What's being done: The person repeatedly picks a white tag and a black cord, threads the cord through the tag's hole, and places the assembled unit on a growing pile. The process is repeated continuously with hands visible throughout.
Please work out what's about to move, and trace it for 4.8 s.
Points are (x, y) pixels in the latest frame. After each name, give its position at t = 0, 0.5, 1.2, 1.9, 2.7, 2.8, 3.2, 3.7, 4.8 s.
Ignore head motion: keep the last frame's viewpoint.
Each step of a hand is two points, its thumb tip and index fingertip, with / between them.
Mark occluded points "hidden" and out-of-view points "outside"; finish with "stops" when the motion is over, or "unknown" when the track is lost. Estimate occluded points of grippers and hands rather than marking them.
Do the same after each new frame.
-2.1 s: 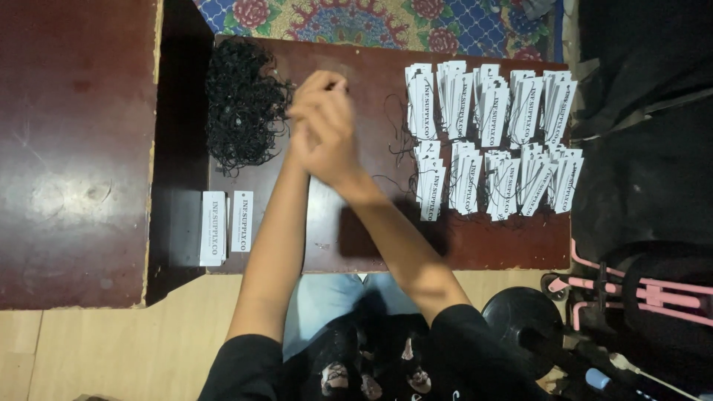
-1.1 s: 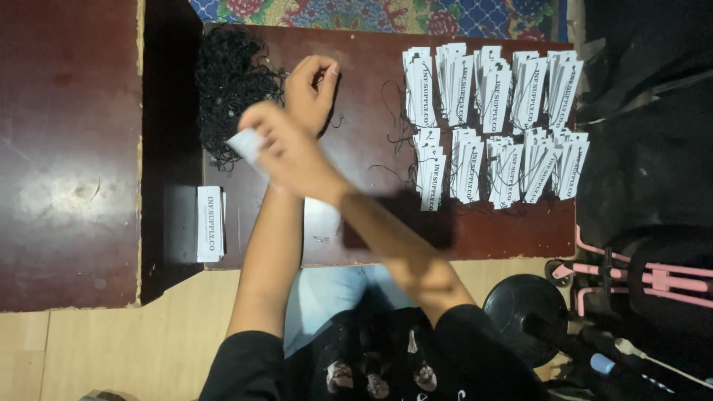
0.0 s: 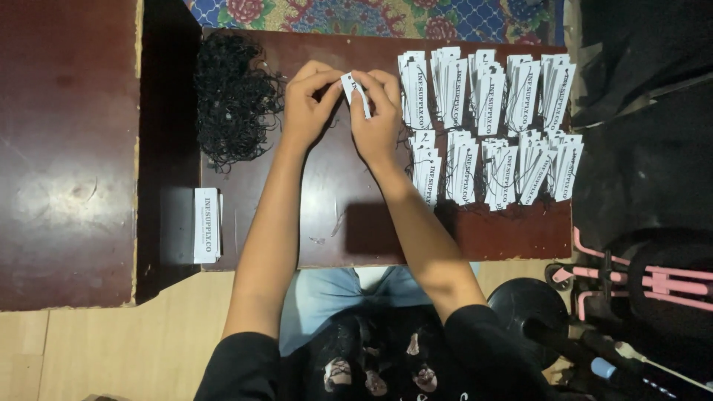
white printed tag: (356, 96) (356, 97) (353, 111) (320, 73) (334, 80) (334, 79) (339, 82) (414, 65) (415, 95)
thin black cord: (340, 78) (339, 80) (348, 85) (313, 96) (319, 85) (320, 85) (329, 89) (413, 59) hidden
left hand: (343, 79)/(349, 79) (344, 82)/(351, 80) (347, 87)/(355, 92) (292, 58)/(300, 60) (309, 63)/(318, 64) (312, 65)/(319, 64) (320, 68)/(330, 69) (313, 61)/(320, 62) (330, 68)/(332, 83)
right hand: (358, 92)/(352, 75) (356, 92)/(351, 76) (359, 90)/(355, 90) (331, 148)/(327, 159) (340, 102)/(341, 87) (341, 102)/(340, 88) (339, 102)/(342, 89) (403, 79)/(416, 68) (319, 117)/(320, 114)

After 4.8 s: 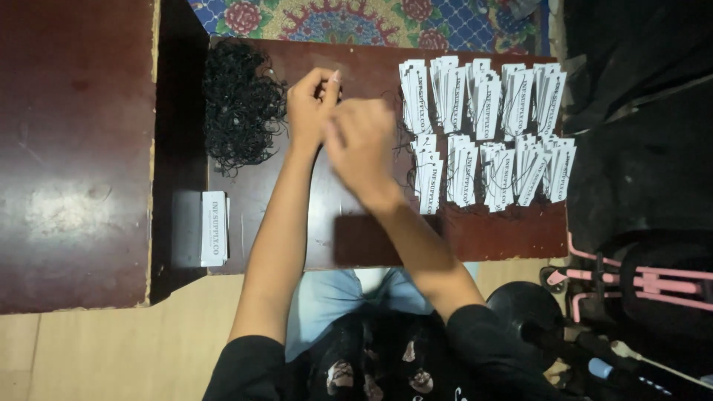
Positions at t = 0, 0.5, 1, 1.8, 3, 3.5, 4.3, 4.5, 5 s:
left hand: (337, 75)/(339, 89) (340, 81)/(343, 94) (357, 91)/(353, 96) (357, 95)/(353, 101) (361, 101)/(353, 105) stops
right hand: (329, 120)/(330, 117) (235, 177)/(231, 184) (267, 135)/(263, 138) (278, 140)/(263, 107) (277, 141)/(270, 136) (277, 137)/(273, 139) (275, 140)/(270, 132) (277, 133)/(274, 133) (256, 136)/(269, 134)

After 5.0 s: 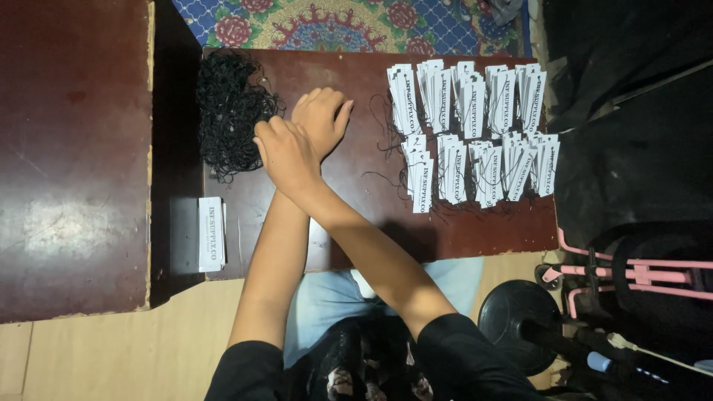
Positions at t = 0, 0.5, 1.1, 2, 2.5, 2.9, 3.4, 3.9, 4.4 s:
thin black cord: hidden hidden hidden (259, 114) (311, 84) (327, 102) (330, 99) (344, 95) (345, 97)
left hand: (350, 105)/(341, 111) (351, 108)/(342, 110) (351, 108)/(339, 112) (264, 113)/(261, 125) (336, 92)/(348, 73) (281, 69)/(298, 79) (257, 63)/(276, 87) (343, 91)/(339, 92) (344, 91)/(340, 93)
right hand: (250, 141)/(263, 138) (253, 146)/(261, 141) (244, 158)/(272, 155) (268, 118)/(257, 108) (331, 72)/(326, 63) (351, 101)/(340, 91) (368, 103)/(360, 96) (249, 167)/(245, 161) (211, 232)/(200, 197)

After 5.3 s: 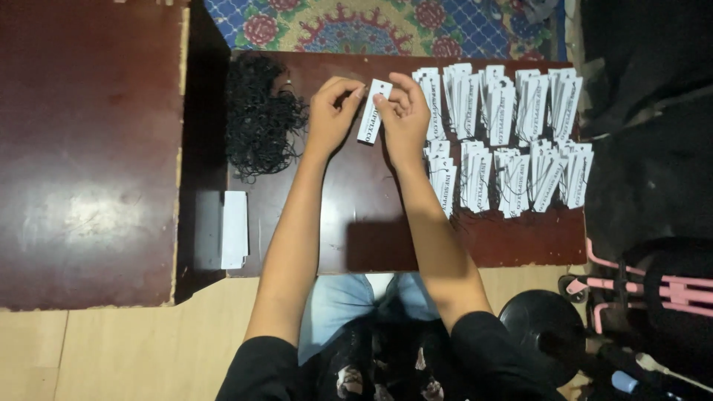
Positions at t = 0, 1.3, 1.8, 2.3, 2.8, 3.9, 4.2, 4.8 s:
white printed tag: (373, 111) (372, 105) (381, 107) (346, 90) (349, 95) (535, 51) (582, 87) (570, 108)
thin black cord: (364, 88) (372, 90) (369, 95) (350, 113) (337, 102) (532, 61) (578, 89) hidden
left hand: (363, 89)/(366, 87) (366, 98)/(376, 93) (364, 93)/(370, 96) (318, 78)/(323, 80) (327, 78)/(330, 75) (326, 73)/(338, 77) (332, 74)/(342, 75) (332, 74)/(341, 77)
right hand: (379, 97)/(392, 76) (374, 97)/(369, 91) (382, 101)/(378, 102) (370, 133)/(364, 144) (352, 116)/(357, 101) (511, 88)/(522, 75) (565, 109)/(574, 100) (500, 128)/(509, 124)

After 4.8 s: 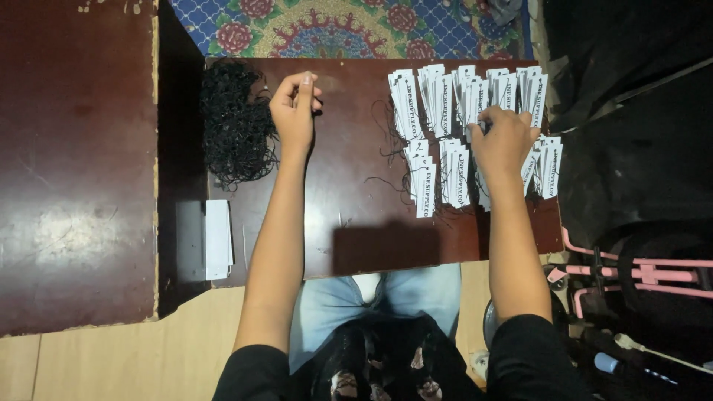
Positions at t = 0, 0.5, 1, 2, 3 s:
thin black cord: hidden hidden hidden (277, 106) (326, 109)
left hand: (306, 77)/(317, 79) (308, 77)/(318, 79) (265, 85)/(278, 83) (245, 80)/(271, 90) (324, 94)/(320, 125)
right hand: (473, 124)/(481, 120) (380, 139)/(381, 132) (314, 111)/(305, 96) (301, 126)/(284, 107) (331, 112)/(328, 105)

